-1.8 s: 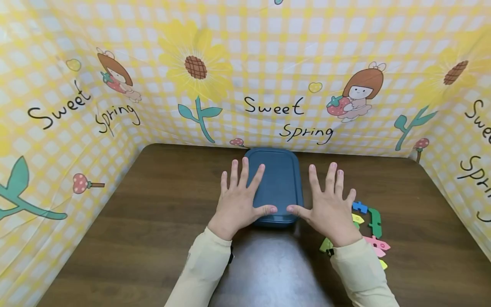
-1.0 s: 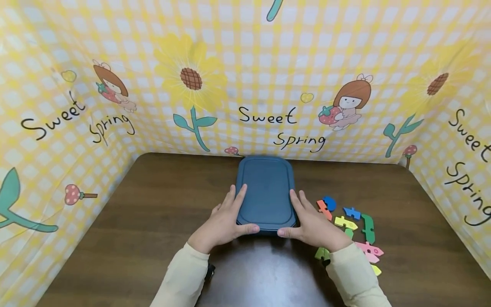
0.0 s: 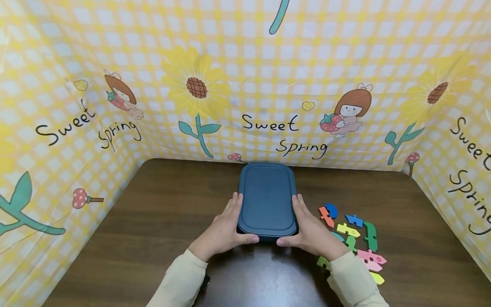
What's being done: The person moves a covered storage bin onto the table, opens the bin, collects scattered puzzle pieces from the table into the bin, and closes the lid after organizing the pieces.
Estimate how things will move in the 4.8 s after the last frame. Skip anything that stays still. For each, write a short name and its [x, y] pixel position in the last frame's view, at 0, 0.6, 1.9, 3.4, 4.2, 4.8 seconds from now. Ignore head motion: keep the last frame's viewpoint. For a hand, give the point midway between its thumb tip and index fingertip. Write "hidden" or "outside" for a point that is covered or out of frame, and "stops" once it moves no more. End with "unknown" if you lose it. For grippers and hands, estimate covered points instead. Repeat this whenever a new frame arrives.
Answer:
dark blue bin lid: [267, 198] [267, 198] [263, 193] [230, 190] [210, 192] [194, 192]
left hand: [242, 213] [242, 213] [237, 208] [204, 209] [181, 209] [164, 209]
right hand: [276, 214] [276, 215] [273, 209] [241, 207] unknown

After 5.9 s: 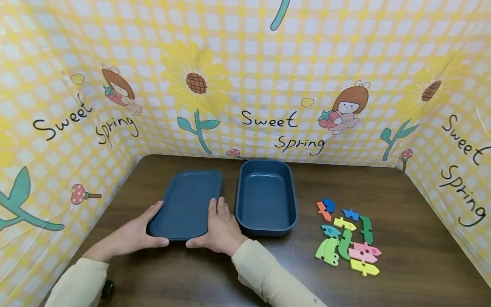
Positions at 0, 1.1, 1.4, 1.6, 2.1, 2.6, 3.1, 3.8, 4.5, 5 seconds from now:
left hand: [159, 217] [163, 226] [162, 224] [167, 211] [207, 201] [238, 204] [242, 205] [243, 205] unknown
right hand: [193, 217] [195, 225] [192, 229] [191, 231] [227, 223] [276, 211] [324, 209] [359, 221] [359, 222] [356, 225]

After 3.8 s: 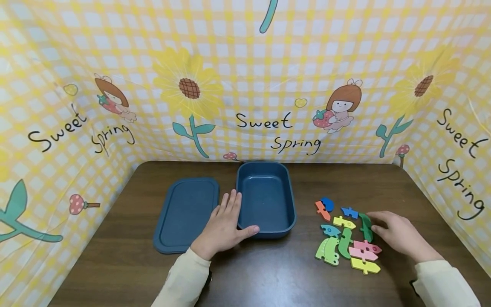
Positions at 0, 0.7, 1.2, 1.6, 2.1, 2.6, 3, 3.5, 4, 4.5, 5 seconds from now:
dark green puzzle piece: [367, 227] [367, 227] [363, 224] [363, 223] [366, 223] [360, 216] [351, 211] [336, 206] [320, 202] [304, 197] [286, 191]
right hand: [359, 219] [358, 220] [355, 224] [351, 223] [353, 223] [347, 217] [338, 212] [326, 207] [310, 203] [295, 197] [277, 191]

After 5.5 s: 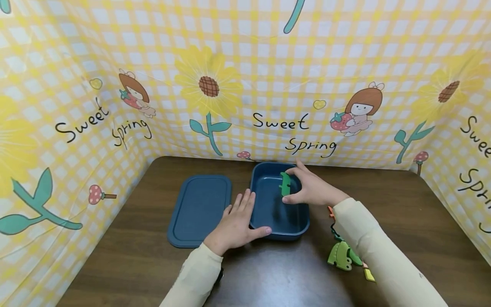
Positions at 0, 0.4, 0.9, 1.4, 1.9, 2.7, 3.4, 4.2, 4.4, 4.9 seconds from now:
dark green puzzle piece: [285, 184] [276, 178] [267, 175] [262, 172] [262, 173] [265, 181] [265, 186] stops
right hand: [275, 185] [266, 180] [257, 176] [252, 173] [253, 174] [256, 180] [255, 184] [269, 156] [282, 154] [319, 175]

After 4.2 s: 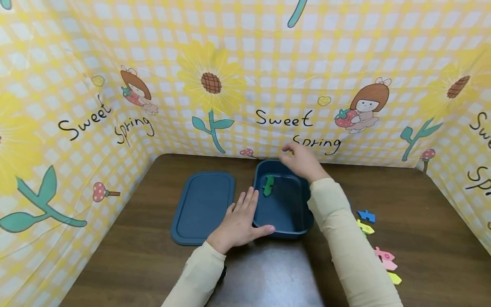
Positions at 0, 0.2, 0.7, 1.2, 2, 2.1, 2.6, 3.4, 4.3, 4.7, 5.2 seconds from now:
small bright blue puzzle piece: [367, 216] [367, 216] [367, 216] [367, 216] [367, 216] [367, 216] [368, 215] [359, 196] [327, 181] [319, 179] [309, 176]
right hand: [272, 154] [285, 152] [323, 173] [352, 200] [357, 215] [357, 215] [358, 215] [348, 199] [318, 184] [309, 182] [301, 179]

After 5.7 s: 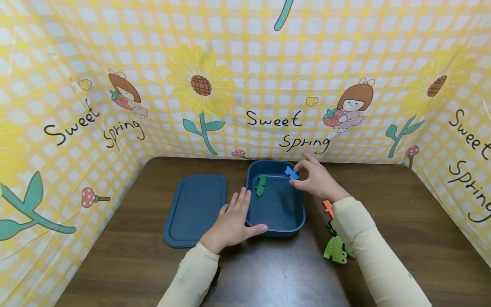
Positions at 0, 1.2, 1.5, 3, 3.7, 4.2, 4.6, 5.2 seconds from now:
small bright blue puzzle piece: [292, 173] [270, 170] [267, 168] [271, 178] [272, 181] stops
right hand: [284, 177] [263, 173] [260, 172] [264, 179] [266, 178] [267, 160] [286, 155] [325, 177]

